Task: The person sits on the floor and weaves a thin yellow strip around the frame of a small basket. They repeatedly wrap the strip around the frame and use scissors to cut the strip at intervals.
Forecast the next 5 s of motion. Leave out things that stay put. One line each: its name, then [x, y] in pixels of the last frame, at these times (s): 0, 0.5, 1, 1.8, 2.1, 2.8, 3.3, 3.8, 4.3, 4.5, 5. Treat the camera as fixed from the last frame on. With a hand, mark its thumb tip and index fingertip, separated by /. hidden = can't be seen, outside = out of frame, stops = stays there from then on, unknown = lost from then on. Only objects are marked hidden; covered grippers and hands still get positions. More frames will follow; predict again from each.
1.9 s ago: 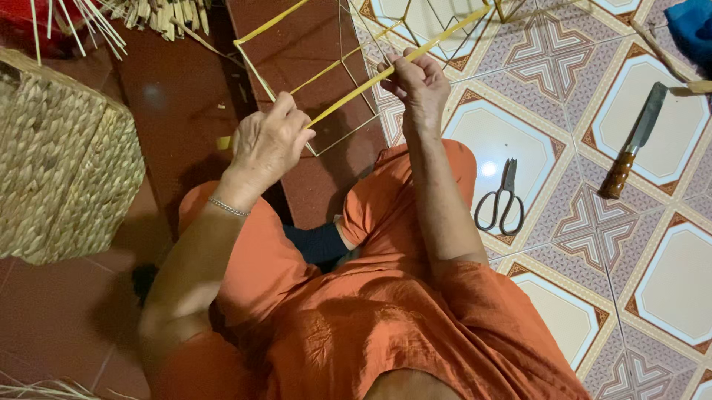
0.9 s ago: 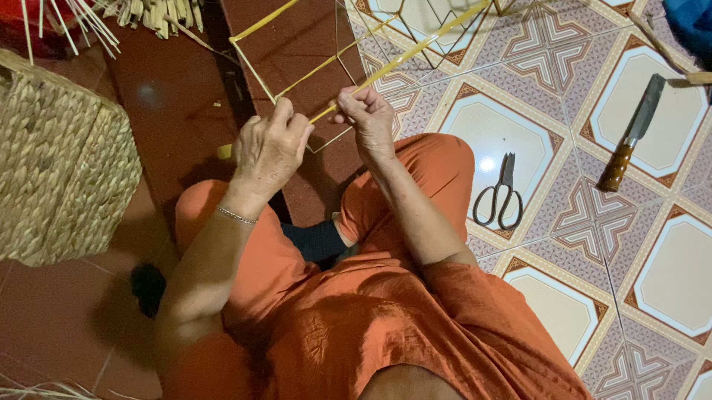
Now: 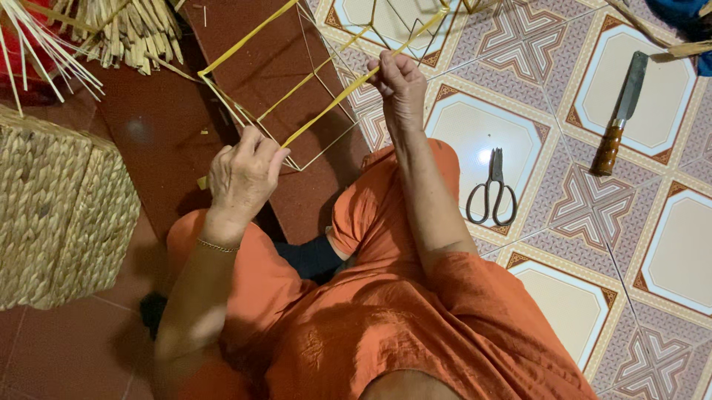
wire basket frame: [317, 67] [319, 64] [315, 63] [314, 60] [311, 58] [313, 63] [296, 74] [293, 68] [299, 59] [285, 43] [299, 39]
roll of yellow tape: [212, 180] [212, 181] [210, 181] [206, 180] [204, 176] [231, 176] [249, 177] [266, 163] [233, 107] [215, 74] [303, 54]
left hand: [289, 151]/[271, 155] [288, 153]/[271, 155] [286, 151]/[269, 153] [277, 145]/[262, 149] [273, 141]/[257, 146] [272, 153]/[260, 130] [258, 173]/[254, 158] [267, 154]/[263, 157] [221, 143]/[224, 140] [203, 121]/[201, 90] [286, 30]/[297, 18]
right hand: [388, 57]/[384, 62] [442, 24]/[431, 5] [436, 14]/[433, 21] [367, 72]/[346, 78] [350, 82]/[342, 73] [352, 100]/[356, 109] [279, 145]/[288, 142] [267, 144]/[283, 135] [268, 34]/[277, 44] outside [398, 16]/[396, 26]

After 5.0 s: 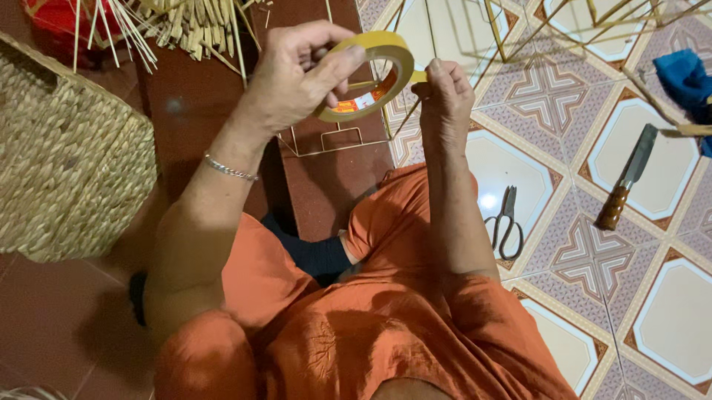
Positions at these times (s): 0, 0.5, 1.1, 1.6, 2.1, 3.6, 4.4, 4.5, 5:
wire basket frame: [350, 67] [337, 67] [331, 69] [328, 71] [326, 74] [339, 65] [336, 54] [337, 50] [341, 49]
roll of yellow tape: [365, 76] [288, 93] [213, 116] [209, 115] [202, 99] hidden hidden hidden hidden
left hand: [358, 53]/[366, 47] [280, 57]/[284, 69] [245, 100]/[206, 97] [243, 96]/[206, 95] [234, 92]/[220, 85] [322, 135]/[303, 137] [328, 136]/[310, 138] [330, 135]/[314, 136] [334, 144]/[320, 138]
right hand: [438, 65]/[435, 73] [426, 67]/[423, 81] [421, 70]/[422, 86] [423, 70]/[424, 86] [423, 67]/[424, 79] [436, 39]/[427, 43] [397, 62]/[388, 54] [398, 78]/[384, 55] [390, 82]/[382, 82]

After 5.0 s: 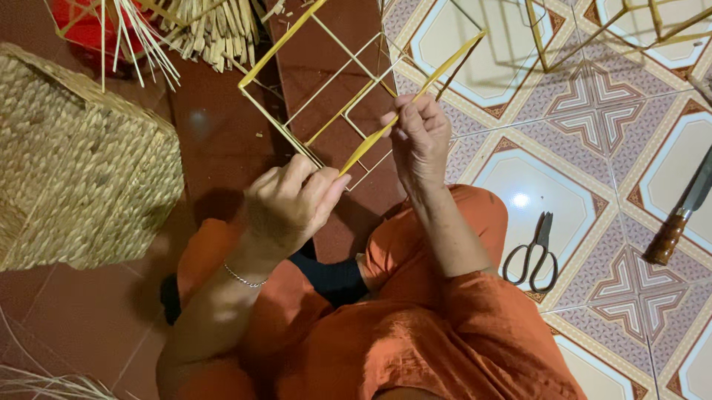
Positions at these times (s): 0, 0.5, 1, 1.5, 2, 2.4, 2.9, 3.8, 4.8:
wire basket frame: [358, 80] [360, 83] [360, 86] [364, 85] [367, 95] [369, 96] [367, 98] [374, 93] [378, 81]
right hand: [410, 110]/[402, 108] [393, 122]/[392, 114] [376, 146]/[365, 106] [401, 120]/[391, 114] [434, 99]/[417, 96] [445, 95]/[436, 75] [455, 93]/[455, 69] [490, 79]/[473, 73] [393, 141]/[384, 122]

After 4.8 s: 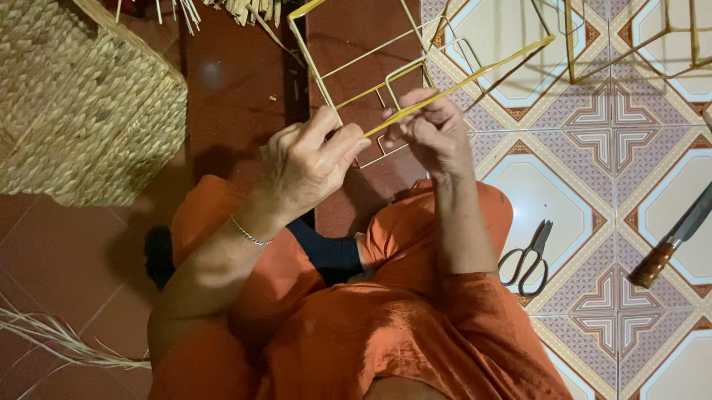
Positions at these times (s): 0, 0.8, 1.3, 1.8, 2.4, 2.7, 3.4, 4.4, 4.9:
wire basket frame: [412, 53] [430, 55] [419, 57] [409, 58] [405, 49] [347, 56] [385, 65] [393, 76] [397, 82]
roll of yellow tape: hidden [329, 141] [335, 135] [328, 136] [333, 78] [409, 78] [391, 114] [253, 120] hidden
left hand: [369, 145]/[354, 140] [359, 148]/[353, 96] [346, 138]/[355, 125] [352, 134]/[353, 114] [295, 93]/[308, 84] [369, 73]/[397, 77] [388, 98]/[385, 106] [277, 108]/[249, 116] [285, 107]/[280, 97]
right hand: [416, 121]/[409, 100] [432, 101]/[431, 89] [425, 94]/[425, 72] [362, 111]/[368, 99] outside/[409, 8] [476, 35]/[474, 46] [499, 97]/[495, 98] [507, 99]/[503, 103] [510, 97]/[509, 94]

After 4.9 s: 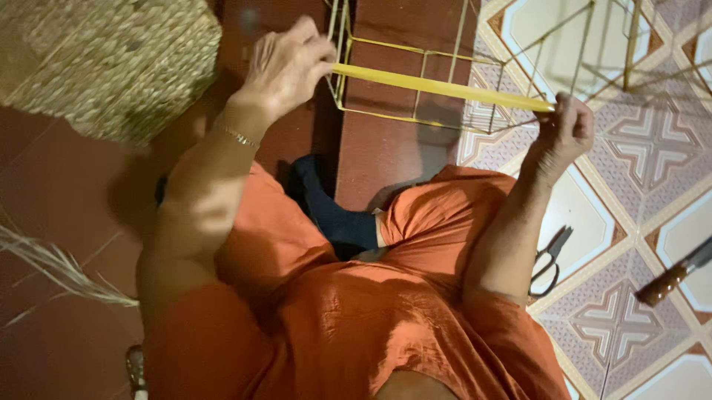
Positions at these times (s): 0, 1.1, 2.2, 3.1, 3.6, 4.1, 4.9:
wire basket frame: [456, 61] [509, 59] [501, 59] [497, 60] [493, 58] [492, 61] [489, 64]
left hand: [330, 66]/[326, 53] [417, 130]/[405, 128] [413, 134]/[400, 128] [413, 133]/[403, 128] [412, 130]/[402, 125] [413, 129]/[402, 126] [413, 127]/[416, 116]
right hand: [571, 101]/[570, 98] [630, 89]/[611, 60] [541, 94]/[540, 98] [547, 95]/[532, 94] [524, 100]/[511, 97] [492, 106]/[490, 98] [479, 110]/[471, 108]

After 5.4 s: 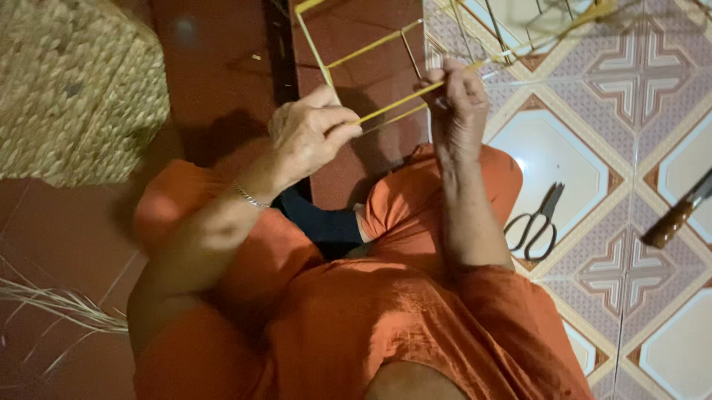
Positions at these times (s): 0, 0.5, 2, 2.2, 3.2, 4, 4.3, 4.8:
wire basket frame: [428, 39] [430, 26] [412, 36] [411, 32] outside [417, 6] stops
roll of yellow tape: [280, 125] [283, 125] [341, 136] [343, 127] [429, 17] [290, 35] [243, 25] [242, 28]
left hand: [359, 130]/[355, 124] [358, 125]/[350, 125] [345, 124]/[348, 124] [350, 123]/[345, 125] outside outside/[291, 2] [290, 22]/[245, 20] [289, 19]/[251, 20]
right hand: [456, 76]/[448, 69] [470, 61]/[462, 62] [400, 91]/[411, 109] [357, 105]/[371, 95] outside [541, 13]/[533, 20] [541, 12]/[534, 20] [547, 10]/[541, 17]

